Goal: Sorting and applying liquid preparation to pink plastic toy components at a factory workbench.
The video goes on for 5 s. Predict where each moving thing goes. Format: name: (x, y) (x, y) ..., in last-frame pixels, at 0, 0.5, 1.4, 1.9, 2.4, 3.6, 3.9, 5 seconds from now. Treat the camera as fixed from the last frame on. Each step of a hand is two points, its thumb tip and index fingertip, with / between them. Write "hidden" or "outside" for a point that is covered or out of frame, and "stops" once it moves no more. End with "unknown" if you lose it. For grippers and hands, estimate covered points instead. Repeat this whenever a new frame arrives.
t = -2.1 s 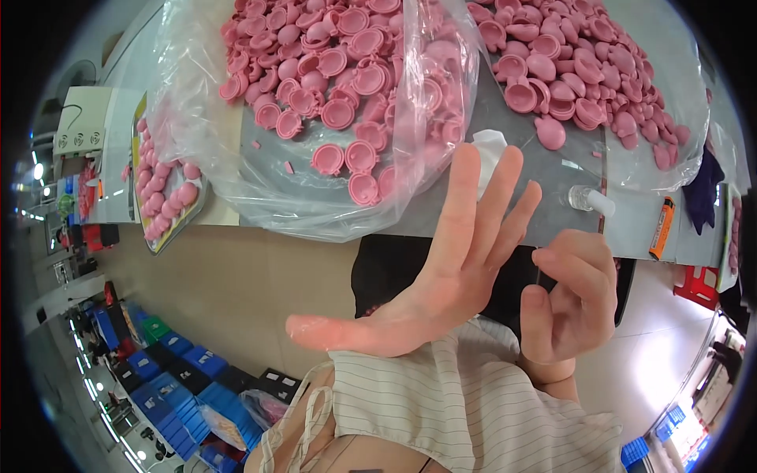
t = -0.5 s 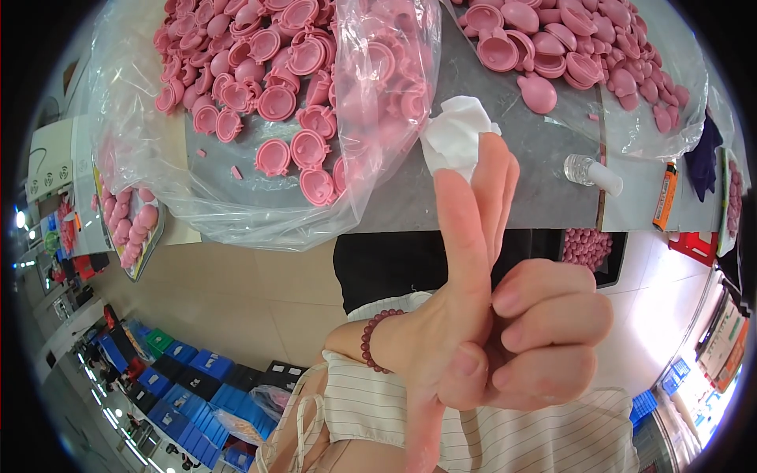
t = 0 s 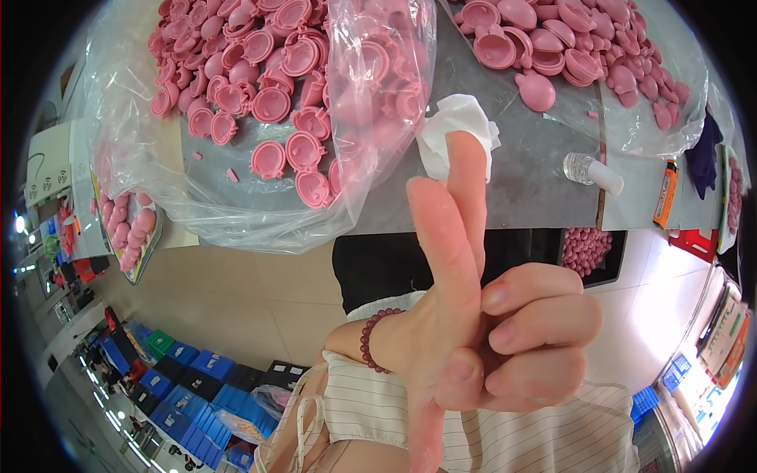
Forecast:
left hand: (424, 435)/(337, 189) (495, 434)/(364, 191) (528, 457)/(355, 163) (439, 465)/(401, 145) (354, 412)/(376, 197) (341, 383)/(471, 164) (372, 392)/(526, 158) (335, 338)/(484, 157)
right hand: (434, 350)/(498, 371) (446, 361)/(503, 377) (418, 356)/(478, 366) (429, 343)/(482, 364) (416, 361)/(473, 377) (435, 382)/(471, 389) (431, 350)/(460, 389) (396, 363)/(450, 385)

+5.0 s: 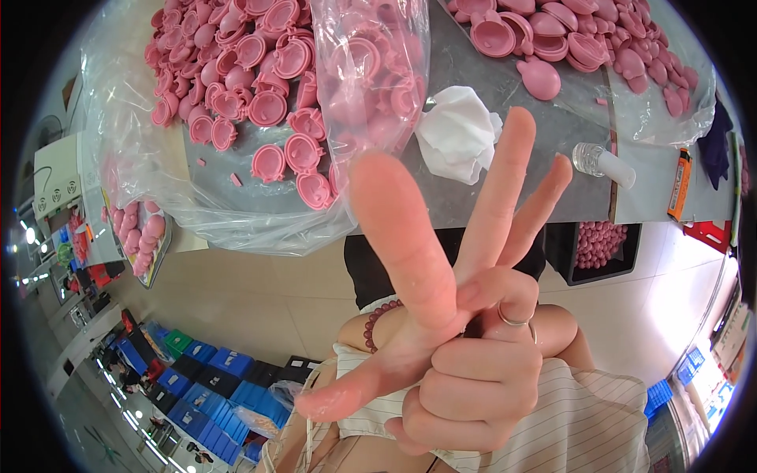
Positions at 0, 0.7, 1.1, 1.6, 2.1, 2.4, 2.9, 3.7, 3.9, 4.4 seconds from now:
left hand: (333, 345)/(489, 152) (275, 382)/(453, 155) (281, 388)/(451, 154) (333, 415)/(461, 168) (517, 373)/(445, 146) (563, 325)/(453, 132) (538, 283)/(477, 132) (507, 328)/(413, 151) (553, 313)/(420, 149) (481, 341)/(389, 161)
right hand: (400, 366)/(455, 388) (416, 357)/(456, 389) (417, 371)/(452, 383) (427, 374)/(463, 383) (418, 376)/(455, 379) (423, 387)/(459, 385) (419, 379)/(458, 374) (419, 387)/(449, 387) stops

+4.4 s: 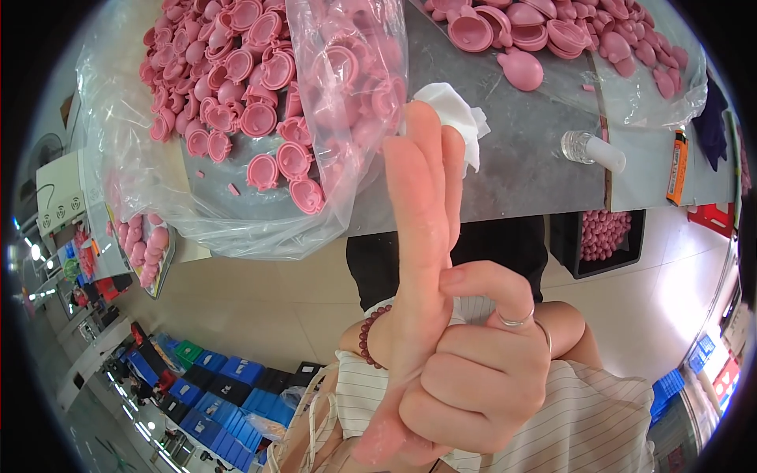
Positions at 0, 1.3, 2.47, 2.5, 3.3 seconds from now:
left hand: (452, 334)/(366, 165) (232, 428)/(202, 325) (277, 243)/(279, 224) (277, 263)/(287, 236) (246, 410)/(222, 320)
right hand: (412, 388)/(442, 387) (252, 411)/(284, 408) (479, 238)/(472, 225) (469, 247)/(463, 236) (274, 378)/(273, 371)

